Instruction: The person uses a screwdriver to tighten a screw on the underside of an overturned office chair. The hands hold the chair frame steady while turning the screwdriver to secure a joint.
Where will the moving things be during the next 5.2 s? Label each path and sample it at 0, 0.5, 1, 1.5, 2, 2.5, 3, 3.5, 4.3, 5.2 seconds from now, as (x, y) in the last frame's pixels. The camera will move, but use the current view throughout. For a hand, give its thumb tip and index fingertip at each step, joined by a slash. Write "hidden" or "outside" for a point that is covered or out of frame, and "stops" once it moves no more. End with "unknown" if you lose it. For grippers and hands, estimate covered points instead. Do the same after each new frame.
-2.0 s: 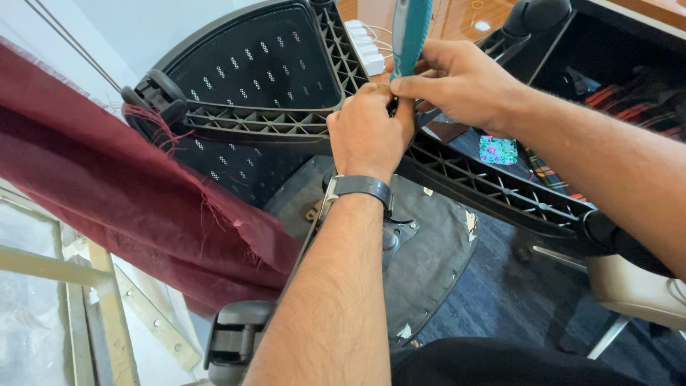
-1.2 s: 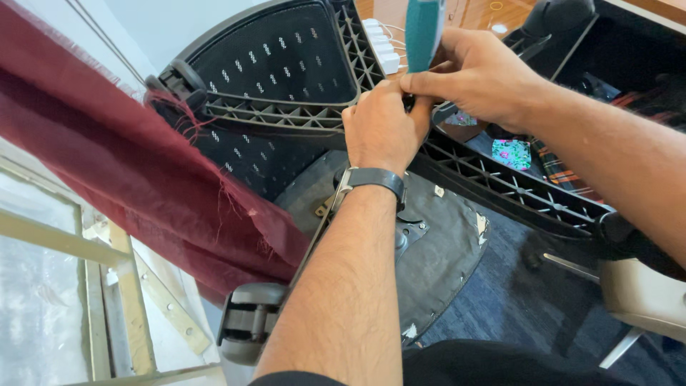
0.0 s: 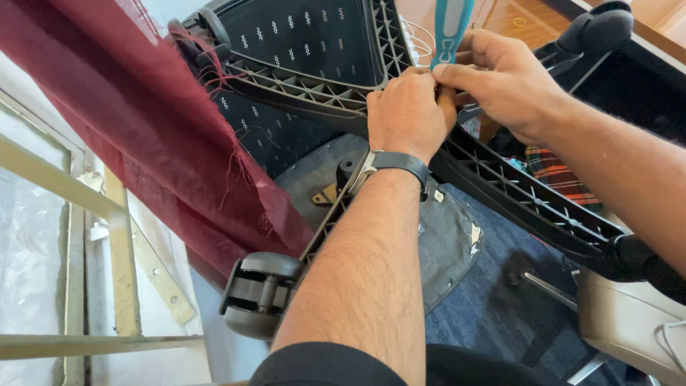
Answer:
teal-handled screwdriver: (448, 35) (463, 38) (459, 35) (470, 36) (460, 36) (452, 42) (467, 35) (468, 35) (458, 43) (475, 38)
left hand: (447, 87)/(440, 88) (460, 85)/(438, 89) (459, 88)/(435, 85) (452, 89)/(437, 80) (453, 89)/(439, 89) (452, 84)/(443, 86) (458, 93)/(447, 87) stops
right hand: (438, 72)/(432, 54) (438, 75)/(436, 45) (438, 76)/(433, 56) (444, 72)/(447, 48) (447, 77)/(439, 66) (450, 73)/(440, 57) (451, 79)/(442, 62) (455, 77)/(449, 53) (456, 82)/(454, 66) (452, 76)/(447, 64)

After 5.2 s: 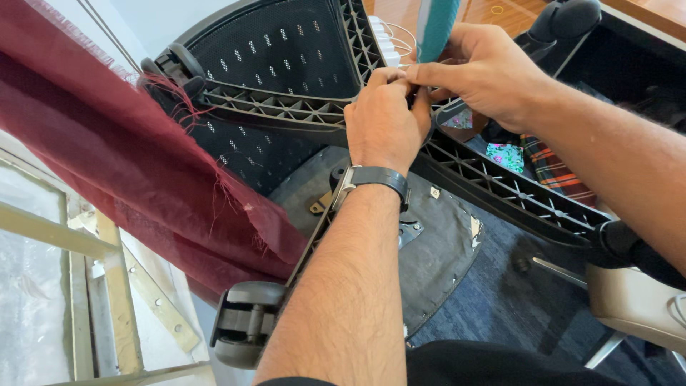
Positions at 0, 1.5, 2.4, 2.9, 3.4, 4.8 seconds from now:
teal-handled screwdriver: (434, 35) (430, 36) (435, 47) (439, 47) (427, 51) (435, 47)
right hand: (416, 76)/(411, 64) (422, 73)/(415, 59) (416, 86)/(413, 71) (417, 81)/(412, 60) (428, 85)/(411, 59) (423, 86)/(412, 57)

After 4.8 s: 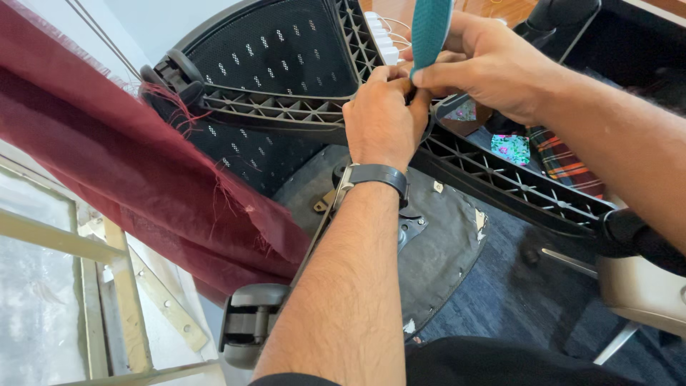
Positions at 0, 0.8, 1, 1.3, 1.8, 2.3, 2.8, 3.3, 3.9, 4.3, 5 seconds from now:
left hand: (430, 83)/(416, 86) (427, 82)/(416, 80) (423, 83)/(410, 71) (423, 80)/(415, 81) (420, 82)/(416, 79) (425, 79)/(412, 79) (429, 83)/(416, 82) (429, 80)/(418, 78) (424, 78)/(412, 89) stops
right hand: (418, 79)/(405, 50) (421, 75)/(402, 53) (414, 80)/(408, 65) (414, 75)/(413, 52) (414, 84)/(398, 61) (412, 73)/(408, 54) (414, 76)/(413, 62) (414, 76)/(397, 57) (413, 73)/(408, 60) (413, 71)/(403, 57) (417, 72)/(421, 54)

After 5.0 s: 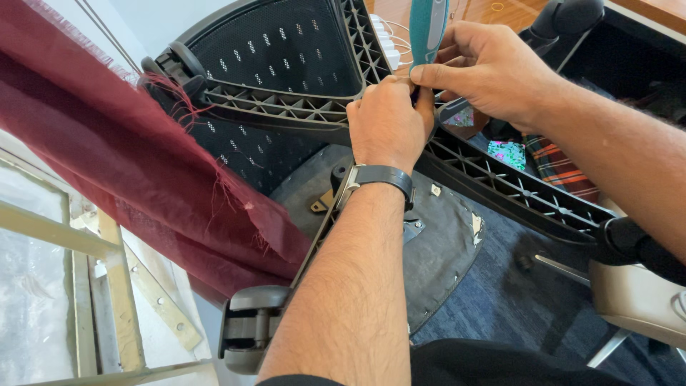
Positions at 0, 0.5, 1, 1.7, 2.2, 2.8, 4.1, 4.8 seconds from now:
teal-handled screwdriver: (427, 39) (427, 38) (432, 37) (433, 36) (434, 36) (434, 31) (436, 37) (444, 35)
right hand: (424, 75)/(428, 58) (420, 78)/(424, 65) (421, 76)/(432, 51) (422, 77)/(422, 63) (414, 75)/(411, 64) (420, 64)/(412, 53) (426, 80)/(411, 54) (420, 76)/(419, 66)

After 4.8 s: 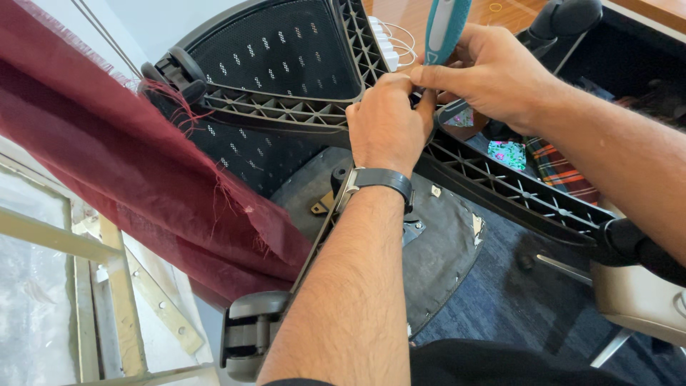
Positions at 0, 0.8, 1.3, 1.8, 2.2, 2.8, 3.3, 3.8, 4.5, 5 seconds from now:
teal-handled screwdriver: (442, 36) (428, 40) (438, 38) (434, 38) (423, 39) (442, 38) stops
right hand: (418, 78)/(417, 67) (423, 82)/(414, 69) (421, 81)/(414, 71) (426, 78)/(415, 66) (424, 80)/(416, 72) (422, 82)/(423, 64) (420, 82)/(421, 61) (424, 76)/(416, 59) (427, 78)/(430, 61) (422, 78)/(423, 58)

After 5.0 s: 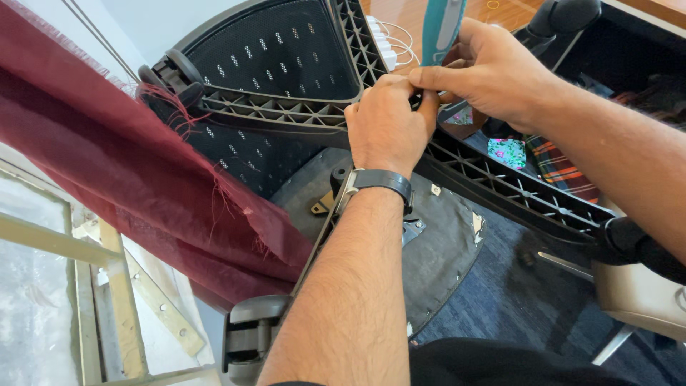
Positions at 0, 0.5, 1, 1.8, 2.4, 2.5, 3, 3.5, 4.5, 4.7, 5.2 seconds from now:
teal-handled screwdriver: (439, 36) (433, 40) (426, 40) (434, 41) (439, 39) (437, 40) (427, 42) (437, 40) stops
right hand: (419, 78)/(420, 58) (424, 79)/(415, 56) (420, 77)/(408, 66) (419, 84)/(412, 68) (421, 82)/(418, 62) (419, 79)/(406, 54) (418, 88)/(414, 72) (426, 83)/(426, 67) (422, 85)/(428, 66) (421, 79)/(406, 66) (416, 81)/(408, 64)

